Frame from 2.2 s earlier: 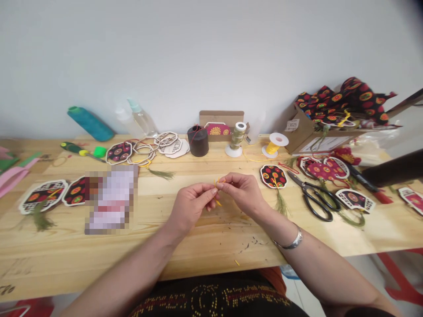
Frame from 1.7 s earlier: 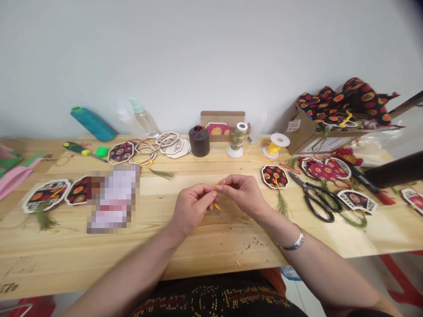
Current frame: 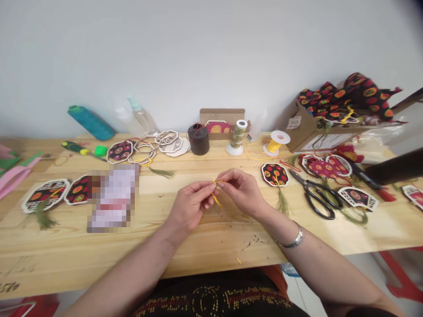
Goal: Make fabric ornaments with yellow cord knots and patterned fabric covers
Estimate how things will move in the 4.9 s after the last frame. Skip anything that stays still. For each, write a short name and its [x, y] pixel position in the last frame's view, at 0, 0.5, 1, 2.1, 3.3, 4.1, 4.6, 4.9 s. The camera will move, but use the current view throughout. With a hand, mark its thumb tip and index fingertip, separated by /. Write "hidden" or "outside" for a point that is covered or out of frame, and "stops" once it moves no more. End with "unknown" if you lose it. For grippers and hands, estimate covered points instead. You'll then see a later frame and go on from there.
left hand: [219, 186]/[217, 186] [214, 186]/[213, 186] [223, 193]/[223, 196] [220, 191]/[225, 187] [223, 189]/[225, 189] [217, 190]/[221, 191] [217, 185]/[221, 190] [218, 187]/[216, 190]
right hand: [219, 183]/[221, 184] [222, 182]/[219, 186] [221, 181]/[221, 185] [219, 181]/[225, 186] [218, 182]/[223, 189] [217, 185]/[219, 187] [226, 177]/[221, 180] [219, 192]/[214, 196]

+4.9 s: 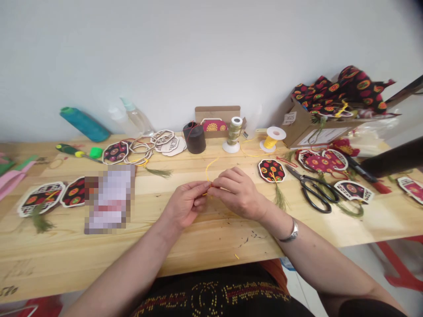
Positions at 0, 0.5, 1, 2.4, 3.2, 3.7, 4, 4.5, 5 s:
left hand: [214, 185]/[212, 188] [217, 188]/[220, 194] [221, 193]/[219, 194] [213, 184]/[213, 182] [212, 184]/[211, 184] [212, 184]/[211, 185] [211, 183]/[211, 185] [212, 183]/[212, 184] [212, 183]/[209, 182]
right hand: [216, 190]/[210, 193] [213, 179]/[216, 189] [215, 179]/[217, 184] [211, 183]/[213, 186] [217, 187]/[213, 190] [218, 184]/[214, 184] [220, 182]/[215, 180] [220, 182]/[219, 186] [215, 189]/[216, 193]

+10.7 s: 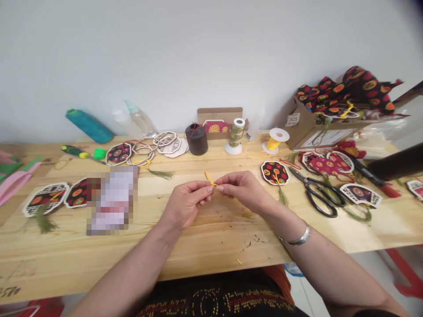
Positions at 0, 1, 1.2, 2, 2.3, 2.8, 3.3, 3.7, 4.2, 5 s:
right hand: [215, 188]/[214, 189] [216, 193]/[217, 198] [216, 196]/[217, 201] [212, 189]/[214, 191] [219, 184]/[216, 185] [214, 196]/[215, 197] [213, 189]/[218, 186] [215, 187]/[215, 178] [210, 191]/[211, 188] [213, 187]/[217, 189]

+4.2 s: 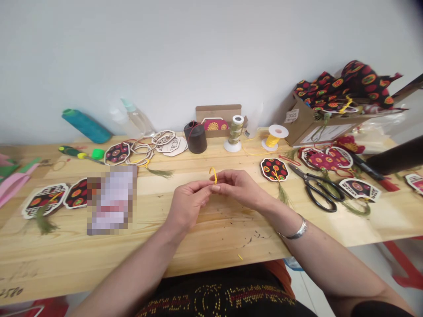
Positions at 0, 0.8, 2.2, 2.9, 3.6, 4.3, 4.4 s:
right hand: [210, 189]/[210, 186] [212, 185]/[217, 187] [217, 173]/[226, 193] [216, 174]/[222, 184] [214, 187]/[216, 185] [215, 184]/[217, 185] [216, 183]/[219, 186]

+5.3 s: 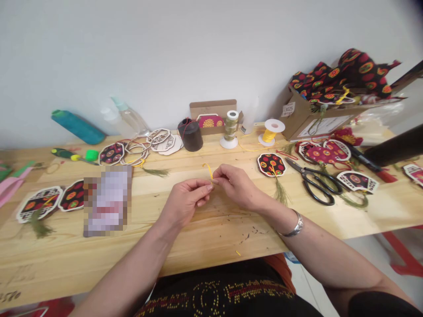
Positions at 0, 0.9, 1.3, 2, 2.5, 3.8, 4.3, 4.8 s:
left hand: [215, 187]/[214, 188] [206, 182]/[207, 177] [213, 187]/[216, 179] [210, 187]/[214, 187] [209, 181]/[208, 181] [210, 181]/[206, 179] [211, 182]/[208, 179] [214, 184]/[212, 182]
right hand: [215, 178]/[217, 183] [217, 178]/[217, 181] [217, 181]/[214, 185] [214, 182]/[212, 185] [215, 180]/[214, 184] [212, 182]/[215, 191] [203, 190]/[209, 186] [211, 173]/[212, 183]

